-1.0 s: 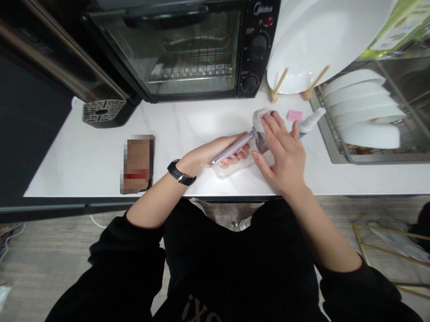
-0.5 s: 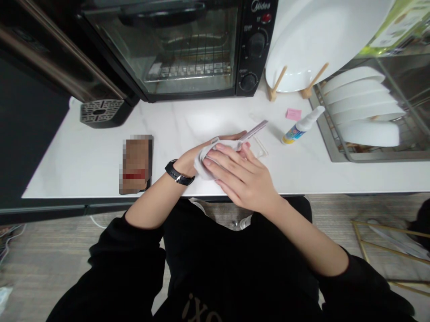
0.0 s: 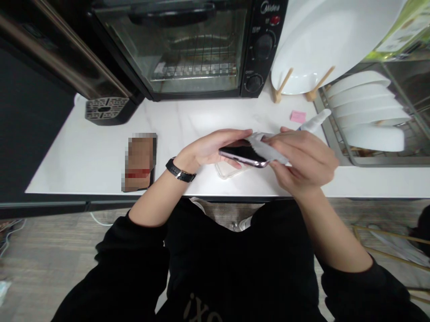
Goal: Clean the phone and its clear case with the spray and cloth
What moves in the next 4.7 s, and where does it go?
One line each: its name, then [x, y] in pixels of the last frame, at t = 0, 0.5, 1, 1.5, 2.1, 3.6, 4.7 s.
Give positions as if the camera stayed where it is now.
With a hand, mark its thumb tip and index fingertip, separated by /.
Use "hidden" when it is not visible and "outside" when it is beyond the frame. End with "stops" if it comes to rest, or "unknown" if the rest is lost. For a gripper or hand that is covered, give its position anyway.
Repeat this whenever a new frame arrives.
lilac smartphone with black screen: [244, 155] [261, 137] [253, 138] [246, 140] [249, 141] [251, 142] [253, 139]
white cleaning cloth: [267, 148] [280, 128] [242, 141] [263, 136] [267, 138] [268, 138] [276, 134]
left hand: [252, 129]/[258, 140] [254, 146]/[268, 118] [240, 143]/[253, 132] [241, 140]/[251, 134] [245, 140]/[253, 132] stops
right hand: [263, 159]/[260, 146] [277, 140]/[266, 133] [250, 160]/[244, 144] [262, 158]/[267, 136] [271, 158]/[277, 138] [271, 156]/[272, 135] [279, 148]/[280, 127]

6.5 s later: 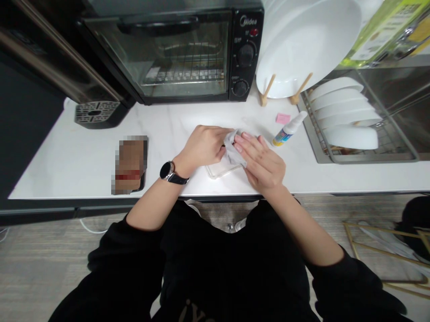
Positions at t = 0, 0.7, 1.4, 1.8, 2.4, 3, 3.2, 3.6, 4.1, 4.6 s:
lilac smartphone with black screen: hidden hidden hidden [239, 143] [243, 150] [228, 160] [240, 150] [233, 156] [243, 146] [224, 161]
white cleaning cloth: [234, 148] [231, 148] [231, 153] [271, 143] [215, 167] [234, 153] [207, 168] [250, 145] [214, 163] [226, 156]
left hand: [230, 145]/[231, 144] [231, 147]/[232, 144] [231, 150]/[238, 143] [235, 146]/[229, 139] [220, 167]/[220, 177] [224, 165]/[226, 162] [215, 169]/[216, 176] [228, 164]/[228, 158] [214, 169]/[214, 181] [221, 164]/[224, 164]
right hand: [242, 161]/[236, 148] [243, 161]/[237, 148] [243, 161]/[235, 149] [262, 149]/[259, 141] [225, 178]/[212, 162] [241, 163]/[230, 143] [219, 183]/[207, 164] [253, 152]/[243, 133] [222, 177]/[207, 157] [231, 166]/[219, 146]

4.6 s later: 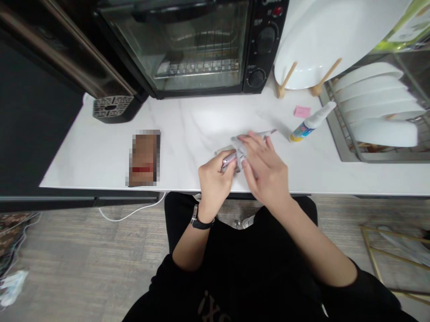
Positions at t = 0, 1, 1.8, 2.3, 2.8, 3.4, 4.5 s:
lilac smartphone with black screen: [236, 156] [258, 140] [255, 141] [243, 149] [261, 137] [257, 139] [238, 153]
white cleaning cloth: [240, 150] [227, 158] [221, 159] [263, 139] [232, 157] [225, 161] [248, 148]
left hand: [233, 159]/[237, 160] [225, 165]/[225, 176] [226, 162]/[227, 172] [240, 157]/[240, 152] [231, 161]/[232, 168] [226, 164]/[227, 174] [237, 159]/[240, 157]
right hand: [244, 161]/[233, 140] [235, 170]/[220, 154] [231, 173]/[213, 157] [270, 143]/[255, 128] [242, 162]/[226, 148] [236, 169]/[218, 153] [256, 154]/[243, 134]

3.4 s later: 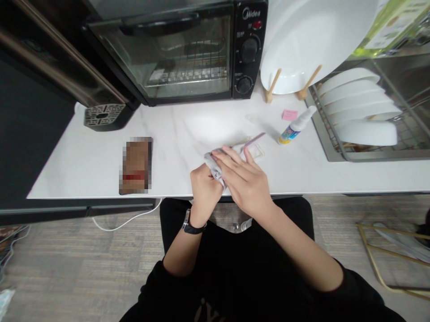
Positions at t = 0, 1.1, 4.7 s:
lilac smartphone with black screen: [248, 143] [230, 158] [245, 147]
white cleaning cloth: [216, 165] [238, 152] [254, 145]
left hand: [218, 168]/[220, 178] [229, 163]/[231, 161] [249, 151]/[248, 144]
right hand: [227, 173]/[209, 158] [247, 158]/[233, 139] [263, 149]/[251, 141]

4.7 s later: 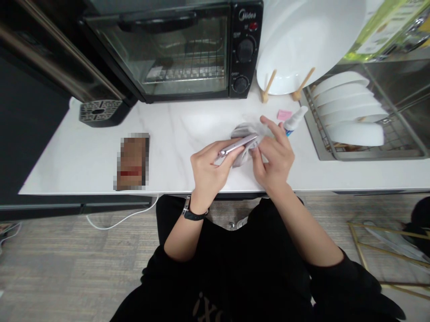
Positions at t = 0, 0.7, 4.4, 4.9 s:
lilac smartphone with black screen: [239, 145] hidden [224, 161] [231, 156]
white cleaning cloth: [247, 142] [210, 151] [229, 147] [242, 145]
left hand: [243, 149]/[242, 142] [227, 153]/[222, 167] [231, 152]/[229, 162] [234, 151]/[235, 160]
right hand: [256, 147]/[244, 139] [225, 167]/[209, 153] [239, 159]/[225, 136] [251, 151]/[239, 131]

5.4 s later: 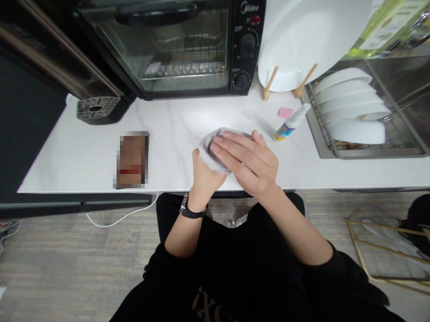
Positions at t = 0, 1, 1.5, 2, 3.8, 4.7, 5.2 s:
lilac smartphone with black screen: [230, 155] [224, 159] [225, 164] hidden [229, 160] [232, 161] [232, 165]
white cleaning cloth: [212, 150] [225, 175] [231, 187] [221, 169] [220, 176] [224, 182] [232, 164]
left hand: [234, 149]/[232, 147] [210, 131]/[240, 123] [205, 139]/[223, 123] unknown
right hand: [229, 164]/[209, 151] [216, 198]/[218, 169] [213, 228]/[219, 180] [202, 212]/[213, 164] [202, 217]/[214, 172] [205, 229]/[218, 179] [216, 190]/[231, 156]

